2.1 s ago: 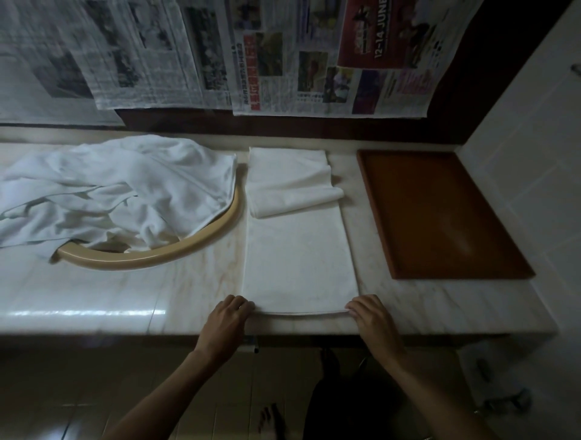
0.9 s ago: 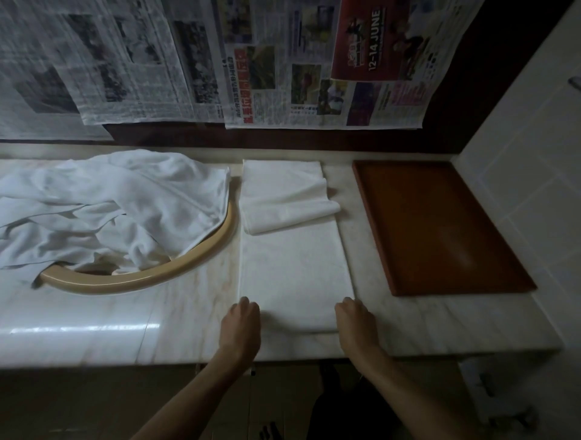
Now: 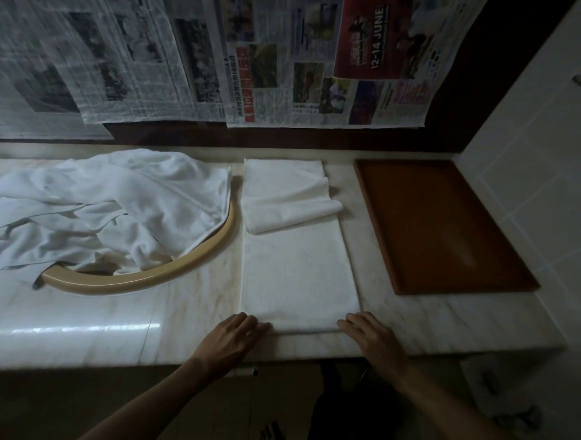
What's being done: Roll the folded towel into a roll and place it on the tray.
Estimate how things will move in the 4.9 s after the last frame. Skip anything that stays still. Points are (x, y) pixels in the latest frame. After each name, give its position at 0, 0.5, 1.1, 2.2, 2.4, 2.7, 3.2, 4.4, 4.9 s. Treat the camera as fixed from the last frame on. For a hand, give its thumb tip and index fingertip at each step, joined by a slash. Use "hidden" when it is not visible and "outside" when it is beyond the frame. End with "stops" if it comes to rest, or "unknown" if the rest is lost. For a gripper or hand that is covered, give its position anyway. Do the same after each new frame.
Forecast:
left hand: (252, 338)/(266, 321) (255, 335)/(258, 317) (252, 327)/(255, 312) (261, 356)/(279, 327) (259, 352)/(276, 324) (270, 353)/(279, 326) (268, 359)/(278, 344) (275, 344)/(283, 328) (276, 325)/(275, 321)
right hand: (362, 352)/(343, 328) (349, 342)/(339, 324) (354, 332)/(340, 322) (333, 345)/(321, 326) (325, 339)/(319, 325) (324, 324)/(321, 323) (324, 334)/(321, 334) (321, 350)/(315, 330) (316, 328)/(318, 322)

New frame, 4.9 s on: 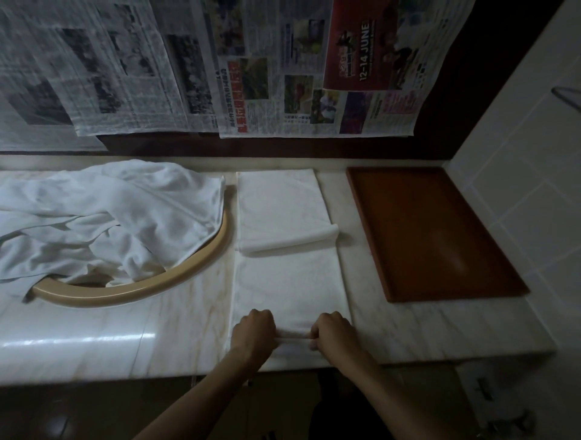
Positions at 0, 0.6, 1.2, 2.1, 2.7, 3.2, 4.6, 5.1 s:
white towel: (288, 259) (288, 261) (287, 262) (288, 263) (288, 266) (287, 268) (288, 268) (288, 273)
left hand: (269, 335)/(268, 331) (280, 368)/(284, 356) (278, 357)/(284, 344) (286, 361)/(292, 345) (283, 366)/(290, 347) (282, 376)/(287, 348) (288, 354)/(284, 340) (273, 364)/(275, 335)
right hand: (309, 337)/(311, 331) (309, 345)/(305, 339) (303, 359)/(299, 340) (307, 349)/(303, 332) (313, 361)/(308, 341) (309, 360)/(303, 340) (309, 358)/(305, 339) (303, 356)/(298, 335)

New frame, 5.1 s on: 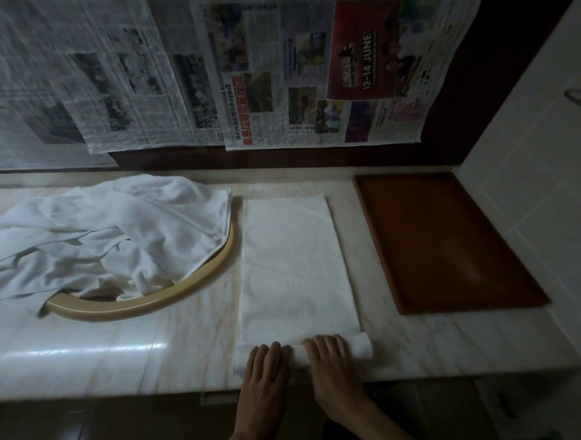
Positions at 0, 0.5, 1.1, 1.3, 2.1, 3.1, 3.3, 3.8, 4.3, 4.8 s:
white towel: (295, 286) (295, 285) (295, 297) (296, 296) (295, 298) (296, 301) (296, 317) (297, 313) (297, 325) (298, 318)
left hand: (282, 381)/(283, 350) (291, 354)/(287, 347) (296, 362)/(294, 361) (296, 354)/(295, 350) (298, 346)/(294, 351) (292, 353)/(289, 338) (282, 386)/(287, 355) (294, 361)/(291, 341) (298, 386)/(288, 353) (295, 365)/(288, 327)
right hand: (312, 372)/(307, 349) (312, 374)/(320, 345) (316, 388)/(321, 349) (316, 382)/(321, 344) (317, 373)/(319, 342) (306, 359)/(310, 341) (308, 380)/(310, 355) (304, 370)/(317, 339) (302, 371)/(307, 337) (304, 388)/(312, 341)

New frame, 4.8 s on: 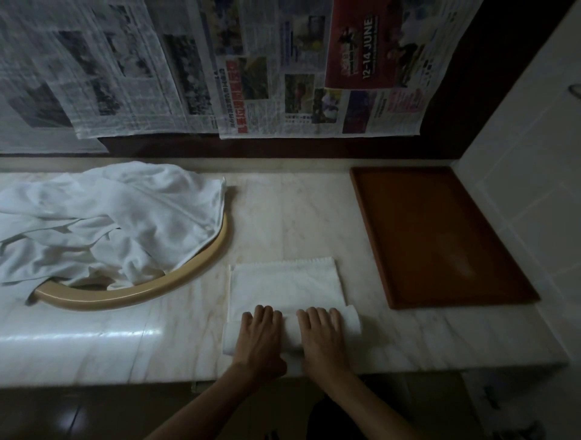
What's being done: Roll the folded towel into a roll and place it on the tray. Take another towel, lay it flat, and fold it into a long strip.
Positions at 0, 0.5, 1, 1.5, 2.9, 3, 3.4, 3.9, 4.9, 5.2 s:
white towel: (290, 310) (289, 327) (289, 320) (290, 316) (291, 326) (296, 321) (401, 285) (440, 290) (445, 289) (450, 287)
left hand: (285, 357)/(279, 320) (288, 398)/(283, 338) (286, 352)/(283, 313) (281, 350)/(276, 306) (283, 348)/(277, 311) (291, 343)/(283, 306) (412, 300)/(396, 263) (471, 300)/(443, 272) (461, 256)/(444, 269) (376, 227)/(379, 231)
right hand: (293, 379)/(302, 333) (292, 354)/(294, 323) (302, 376)/(304, 328) (301, 349)/(301, 301) (299, 348)/(302, 311) (308, 343)/(308, 306) (429, 301)/(413, 264) (481, 297)/(463, 269) (484, 249)/(471, 263) (416, 228)/(408, 231)

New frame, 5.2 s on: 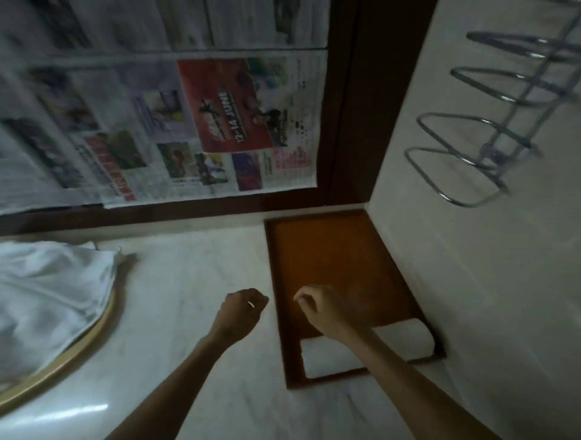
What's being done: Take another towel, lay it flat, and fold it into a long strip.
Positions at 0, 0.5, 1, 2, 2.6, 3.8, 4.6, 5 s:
white towel: (54, 295) (54, 295) (73, 311) (146, 343) (198, 376) (205, 355) (222, 354) (222, 355)
left hand: (261, 299)/(267, 302) (83, 322)/(88, 325) (72, 337)/(70, 335) (177, 327)/(184, 321) (162, 337)/(164, 332) (155, 351)/(157, 349) (147, 354)/(141, 329) (154, 360)/(157, 339)
right hand: (300, 297)/(294, 300) (116, 322)/(112, 326) (93, 300)/(110, 297) (238, 303)/(247, 282) (224, 309)/(221, 284) (189, 329)/(213, 336) (194, 365)/(210, 345) (181, 384)/(203, 334)

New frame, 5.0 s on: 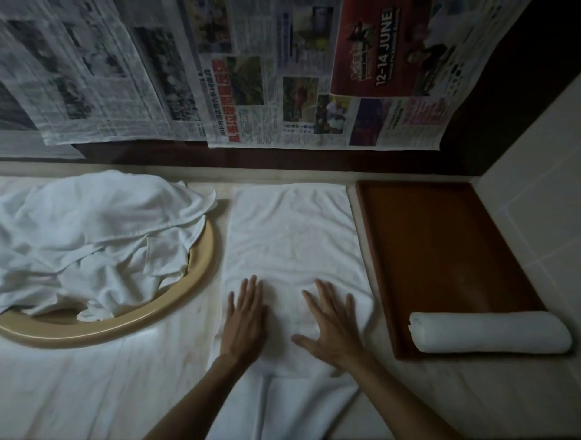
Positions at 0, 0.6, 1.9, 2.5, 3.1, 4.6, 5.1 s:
white towel: (290, 308) (295, 300) (293, 250) (293, 257) (296, 268) (278, 280) (262, 263)
left hand: (263, 307)/(259, 287) (284, 304)/(273, 278) (256, 210)/(240, 197) (252, 205)/(238, 193) (266, 222)/(259, 204) (288, 256)/(286, 270) (236, 240)/(242, 253)
right hand: (291, 335)/(306, 290) (303, 297)/(313, 280) (322, 214)/(336, 197) (321, 215)/(337, 197) (346, 197)/(345, 196) (275, 186)/(274, 185) (261, 179)/(260, 180)

